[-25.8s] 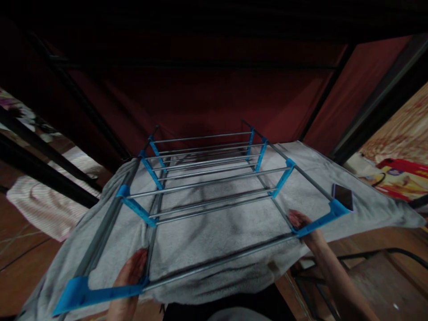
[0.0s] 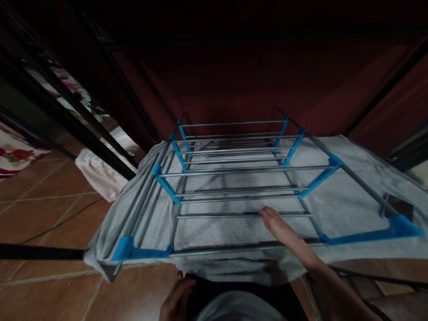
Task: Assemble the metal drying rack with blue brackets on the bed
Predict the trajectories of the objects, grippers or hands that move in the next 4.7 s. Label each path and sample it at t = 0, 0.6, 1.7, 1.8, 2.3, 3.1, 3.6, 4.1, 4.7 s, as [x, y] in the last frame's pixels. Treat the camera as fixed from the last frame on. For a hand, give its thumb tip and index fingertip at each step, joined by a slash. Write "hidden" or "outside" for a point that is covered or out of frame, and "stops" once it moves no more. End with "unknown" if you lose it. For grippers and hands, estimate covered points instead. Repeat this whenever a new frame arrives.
thin silver metal rod: [244, 215] [245, 217] [239, 202] [239, 200] [238, 198] [235, 198] [231, 192] stops
left hand: [193, 283]/[199, 280] [206, 226]/[211, 216] [214, 214]/[215, 207] [215, 212]/[215, 205] [214, 208]/[214, 202] [211, 201]/[215, 195] [208, 199]/[216, 188] unknown
right hand: [264, 218]/[259, 216] [264, 218]/[259, 216] [261, 198]/[258, 195] [261, 196]/[258, 193] [262, 194]/[258, 191] [264, 192]/[257, 188] [245, 191]/[234, 184] [185, 203]/[182, 192] [169, 197]/[173, 189]

